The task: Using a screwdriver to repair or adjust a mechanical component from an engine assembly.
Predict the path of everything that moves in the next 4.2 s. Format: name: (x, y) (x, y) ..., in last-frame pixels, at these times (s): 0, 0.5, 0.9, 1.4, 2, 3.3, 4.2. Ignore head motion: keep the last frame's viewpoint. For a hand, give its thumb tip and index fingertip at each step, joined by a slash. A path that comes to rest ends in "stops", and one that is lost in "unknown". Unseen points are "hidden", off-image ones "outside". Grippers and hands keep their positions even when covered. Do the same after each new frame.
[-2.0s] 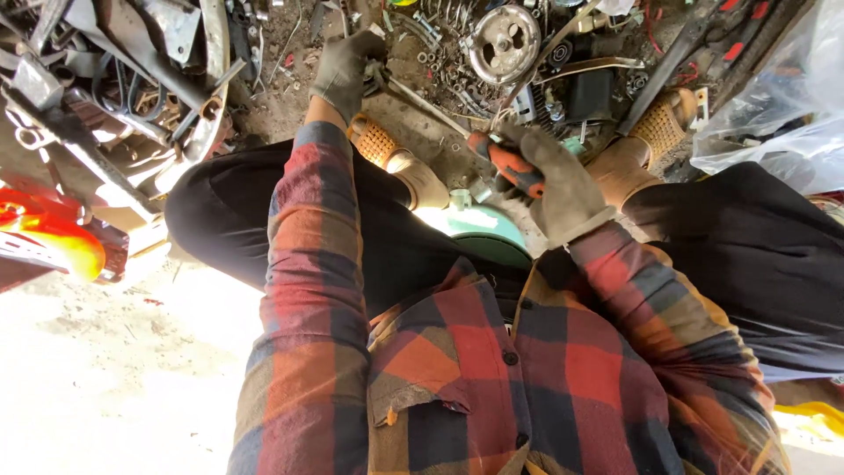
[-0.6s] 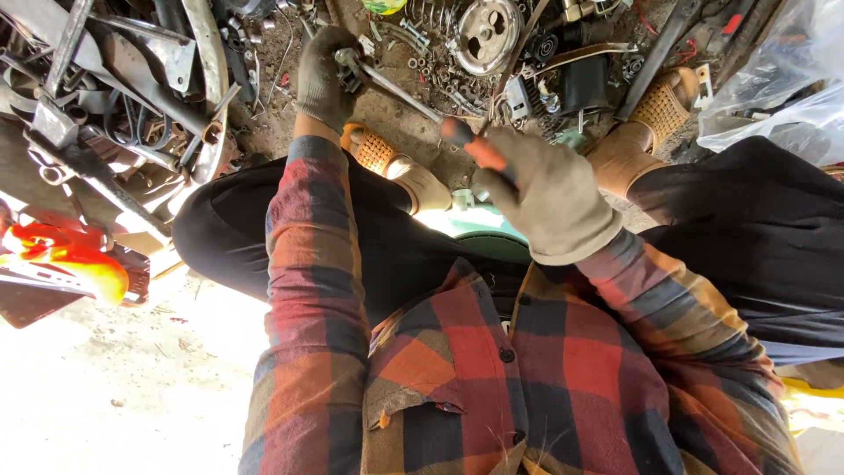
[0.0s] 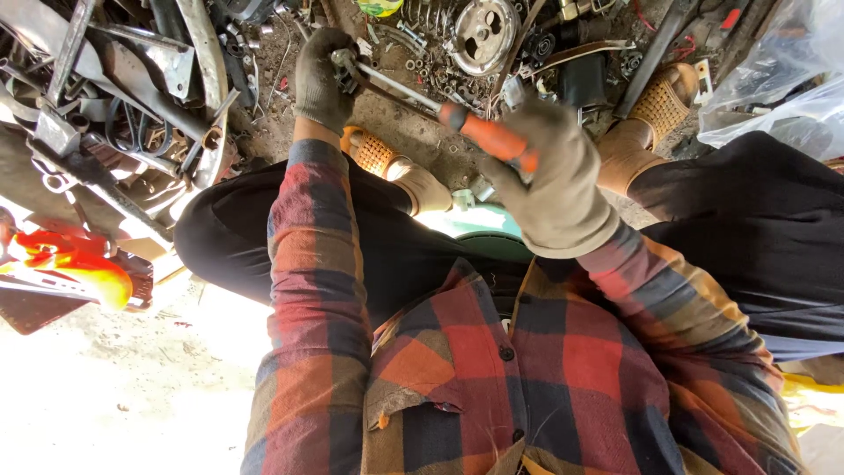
orange-handled screwdriver: (448, 113) (454, 105) (455, 95) (453, 100) (453, 99) (445, 110) (450, 103)
small metal engine component with lever: (347, 70) (349, 68) (346, 62) (340, 57) (344, 59) (339, 55) (337, 51)
left hand: (338, 35)/(343, 36) (341, 34)/(347, 36) (337, 32)/(341, 34) (327, 24)/(334, 28) (333, 24)/(341, 25) (330, 21)/(336, 24) (323, 16)/(332, 21)
right hand: (482, 154)/(515, 114) (497, 153)/(514, 103) (497, 147)/(517, 105) (487, 165)/(497, 98) (513, 137)/(514, 110) (479, 155)/(487, 135) (511, 143)/(505, 132)

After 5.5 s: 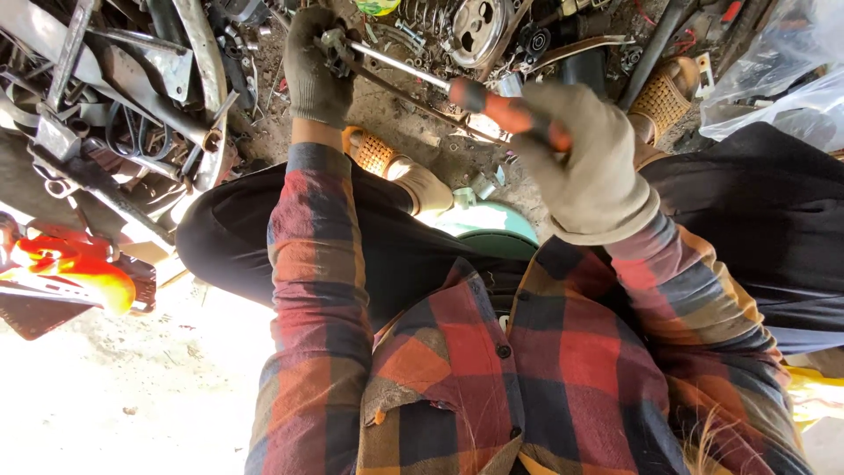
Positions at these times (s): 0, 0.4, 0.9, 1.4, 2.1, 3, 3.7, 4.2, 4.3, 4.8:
orange-handled screwdriver: (460, 91) (459, 90) (458, 98) (455, 97) (512, 97) (574, 123) (549, 136) (535, 119) (538, 126) (520, 129)
small metal engine component with lever: (335, 49) (338, 50) (337, 45) (334, 41) (206, 26) (392, 44) (404, 92) (466, 72) (467, 75) (431, 75)
left hand: (313, 13)/(325, 19) (315, 14)/(326, 19) (313, 13)/(326, 19) (314, 12)/(321, 16) outside/(257, 1) (363, 48)/outside (371, 113)/(396, 21) (426, 94)/(441, 6) (431, 96)/(455, 53) (387, 65)/(442, 41)
right hand: (531, 131)/(538, 90) (540, 126)/(539, 87) (515, 129)/(505, 94) (513, 132)/(522, 112) (564, 120)/(570, 97) (743, 42)/(686, 65) (522, 134)/(513, 106) (487, 114)/(499, 105) (492, 99)/(508, 94) (473, 119)/(485, 98)

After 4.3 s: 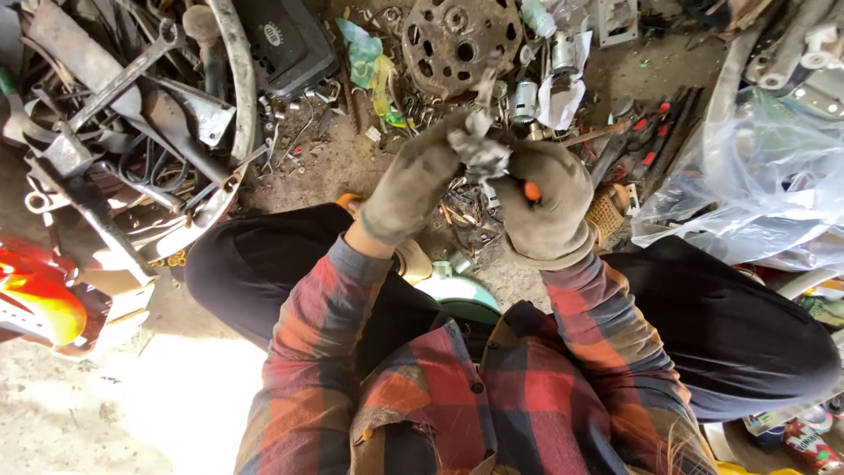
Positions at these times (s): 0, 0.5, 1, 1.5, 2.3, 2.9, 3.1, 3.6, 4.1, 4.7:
orange-handled screwdriver: (531, 191) (524, 188) (527, 187) (534, 175) (526, 190) (514, 198) (520, 194) (584, 191) (543, 234) (518, 232)
small metal engine component with lever: (481, 145) (464, 137) (455, 132) (455, 135) (459, 146) (467, 140) (470, 140) (474, 186) (459, 169) (477, 175)
left hand: (451, 156)/(473, 128) (434, 123)/(475, 116) (422, 108)/(469, 107) (416, 104)/(470, 103) (425, 129)/(463, 121) (457, 162)/(458, 97) (484, 183)/(464, 103) (488, 187)/(491, 142) (435, 144)/(426, 100) (455, 151)/(479, 125)
right hand: (498, 166)/(512, 164) (488, 175)/(502, 160) (486, 179)/(496, 164) (491, 170)/(497, 145) (488, 192)/(492, 178) (485, 190)/(490, 188) (496, 187)/(493, 175) (552, 192)/(538, 161) (498, 212)/(509, 198) (494, 249)/(498, 192)

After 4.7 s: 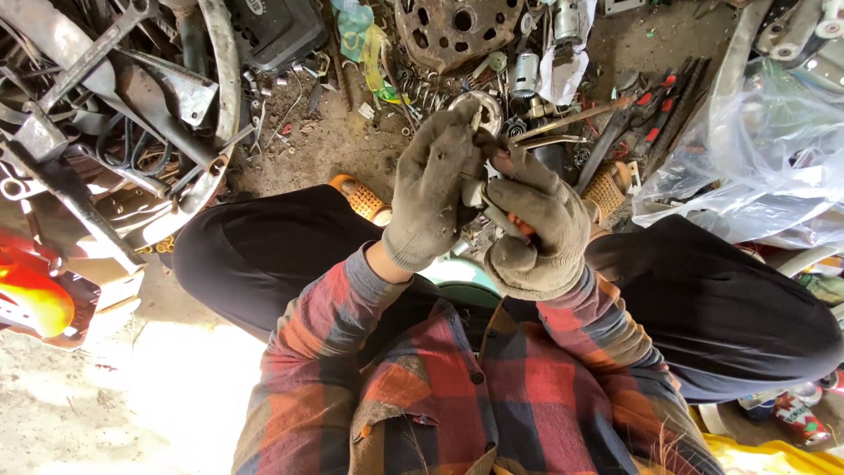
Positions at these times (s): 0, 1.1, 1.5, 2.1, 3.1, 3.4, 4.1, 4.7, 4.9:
orange-handled screwdriver: (520, 226) (662, 193) (655, 189) (503, 232) (492, 213) (515, 202) (503, 225) (479, 220) (477, 225)
small metal engine component with lever: (476, 165) (451, 140) (445, 140) (383, 152) (387, 151) (402, 125) (391, 147) (393, 157) (391, 164)
left hand: (452, 139)/(477, 111) (431, 102)/(453, 79) (420, 104)/(447, 76) (386, 96)/(391, 82) (391, 95)/(396, 97) (391, 92)/(396, 74) (398, 103)/(402, 103) (396, 115)/(401, 113) (396, 123)/(401, 118)
right hand: (495, 244)/(498, 184) (564, 221)/(559, 169) (560, 239)/(552, 187) (524, 256)/(497, 230) (506, 238)/(491, 198) (533, 238)/(528, 197) (530, 256)/(515, 224) (510, 244)/(491, 232) (505, 248)/(487, 240)

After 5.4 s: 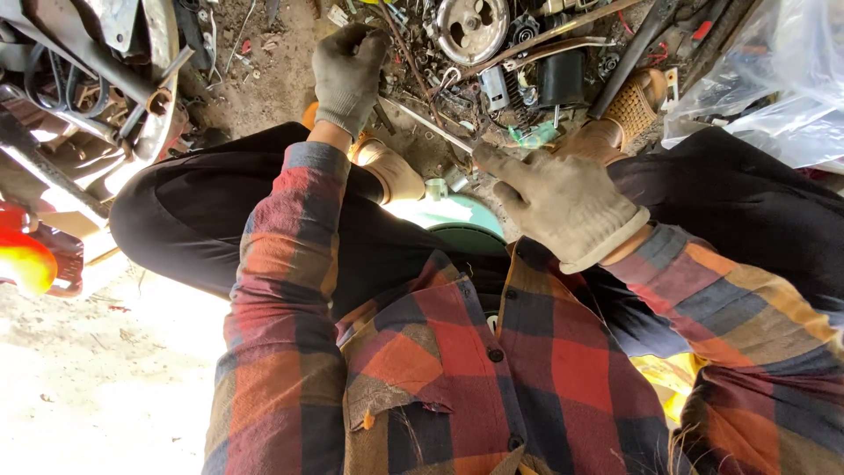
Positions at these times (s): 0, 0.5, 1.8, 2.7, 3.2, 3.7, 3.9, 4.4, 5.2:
orange-handled screwdriver: (480, 154) (529, 129) (528, 185) stops
small metal engine component with lever: (377, 92) hidden outside outside outside outside outside outside outside
metal hammer: (633, 50) (633, 50) (778, 20) outside outside outside outside outside outside
left hand: (378, 39)/(386, 32) (322, 3)/(336, 0) outside outside outside outside outside outside outside
right hand: (509, 203)/(496, 164) (542, 165)/(520, 124) (742, 41)/(751, 38) outside outside outside outside outside outside

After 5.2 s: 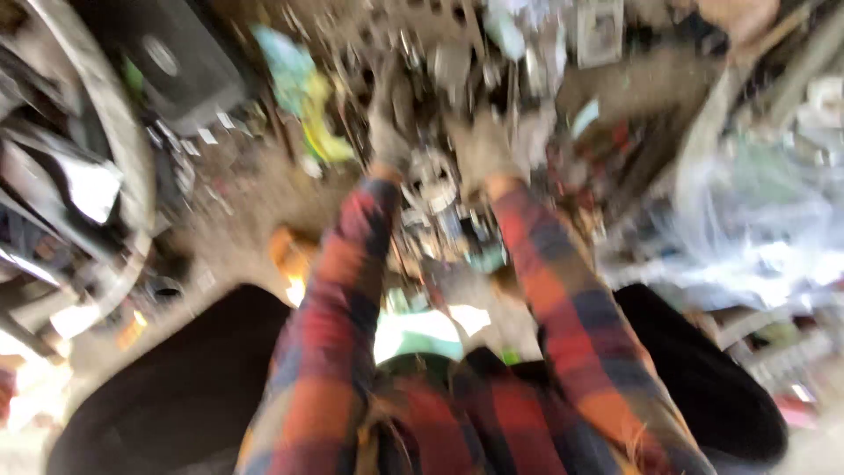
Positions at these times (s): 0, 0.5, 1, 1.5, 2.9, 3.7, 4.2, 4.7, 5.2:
small metal engine component with lever: (413, 59) (413, 59) (409, 57) (439, 85) (411, 72) (409, 43) (354, 9) (388, 23) (417, 36)
metal hammer: (462, 106) (596, 70) (570, 76) (566, 151) (608, 169) (608, 169) (608, 169) (608, 169) (621, 127)
dark steel bar: (638, 151) (638, 151) (638, 151) (638, 151) hidden (664, 159) (707, 132) (683, 131) (684, 114)
left hand: (399, 83)/(385, 48) (379, 59)/(354, 33) (411, 67)/(388, 15) (430, 104)/(418, 37) (365, 46)/(391, 15) (407, 52)/(377, 9) (327, 5)/outside unknown
right hand: (450, 109)/(469, 105) (599, 91)/(559, 100) (566, 89)/(547, 86) (560, 161)/(581, 163) (547, 194)/(543, 196) (609, 176)/(623, 183) (681, 158)/(710, 162) (668, 161)/(687, 157) (610, 102)/(627, 92)

